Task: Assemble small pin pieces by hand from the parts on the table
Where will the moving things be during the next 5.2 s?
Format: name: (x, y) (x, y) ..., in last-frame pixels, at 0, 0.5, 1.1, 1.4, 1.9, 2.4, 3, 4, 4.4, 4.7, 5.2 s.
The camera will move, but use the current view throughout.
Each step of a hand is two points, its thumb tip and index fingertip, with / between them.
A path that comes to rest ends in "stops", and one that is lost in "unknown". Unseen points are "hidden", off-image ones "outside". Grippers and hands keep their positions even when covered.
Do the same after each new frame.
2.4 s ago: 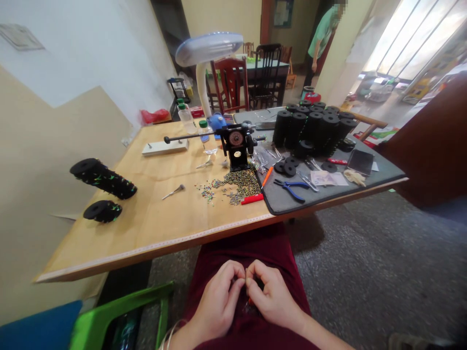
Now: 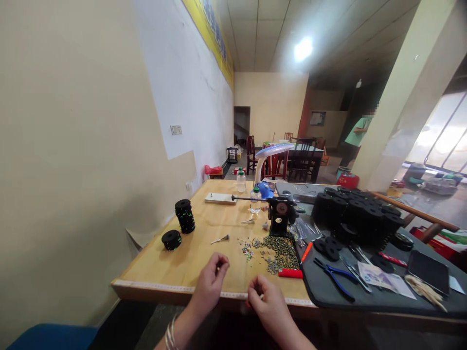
pin bundle with orange bead: (247, 303) (224, 252) (226, 244) (226, 244) (226, 240) (248, 261) (246, 267) stops
left hand: (231, 262)/(229, 268) (227, 229)/(226, 234) (219, 234)/(216, 238) (217, 252)/(214, 259) (216, 256)/(214, 263) (242, 271)/(240, 278) (245, 270)/(242, 277) (238, 265)/(236, 272) (241, 266)/(240, 272) (244, 264)/(242, 271) (242, 260)/(241, 265)
right hand: (248, 287)/(249, 295) (230, 247)/(226, 248) (242, 247)/(238, 245) (232, 251)/(230, 248) (230, 245)/(231, 252) (248, 268)/(252, 278) (247, 277)/(241, 270) (244, 272)/(239, 273) (243, 270)/(246, 269) (243, 272)/(246, 269) (246, 275)/(246, 274)

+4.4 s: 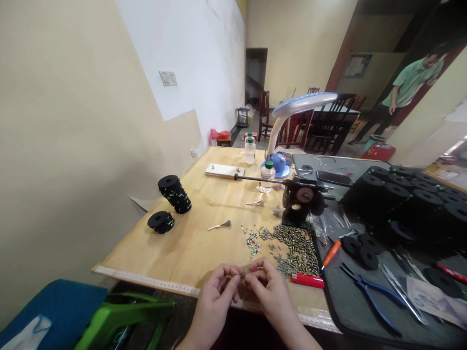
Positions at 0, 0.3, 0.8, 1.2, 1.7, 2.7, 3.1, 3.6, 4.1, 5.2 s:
pin bundle with orange bead: (242, 279) (245, 279) (246, 279) (254, 268) (280, 344) outside outside stops
left hand: (242, 276)/(241, 280) (246, 273)/(243, 280) (245, 267)/(242, 271) (249, 269)/(245, 275) (259, 339)/(249, 334) outside outside outside outside outside
right hand: (246, 275)/(250, 273) (246, 278)/(250, 274) (249, 281)/(249, 281) (253, 273)/(256, 283) (273, 345)/outside outside outside outside outside outside

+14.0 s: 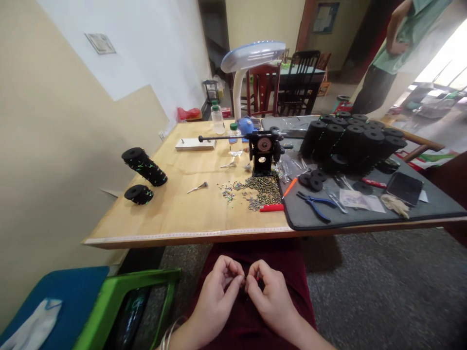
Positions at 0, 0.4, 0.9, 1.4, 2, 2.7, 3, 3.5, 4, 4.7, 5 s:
pin bundle with orange bead: (244, 282) (245, 280) (245, 280) (248, 276) (247, 269) stops
left hand: (242, 275)/(239, 276) (243, 275)/(241, 275) (241, 273)/(238, 273) (246, 266)/(243, 258) (248, 266)/(246, 270) (249, 266)/(249, 268) (249, 267)/(249, 268) (248, 268)/(246, 271) stops
right hand: (249, 275)/(250, 285) (248, 275)/(249, 284) (251, 276)/(250, 285) (250, 265)/(252, 273) (246, 268)/(250, 276) (249, 265)/(251, 273) (250, 265)/(252, 273) (250, 267)/(252, 276) stops

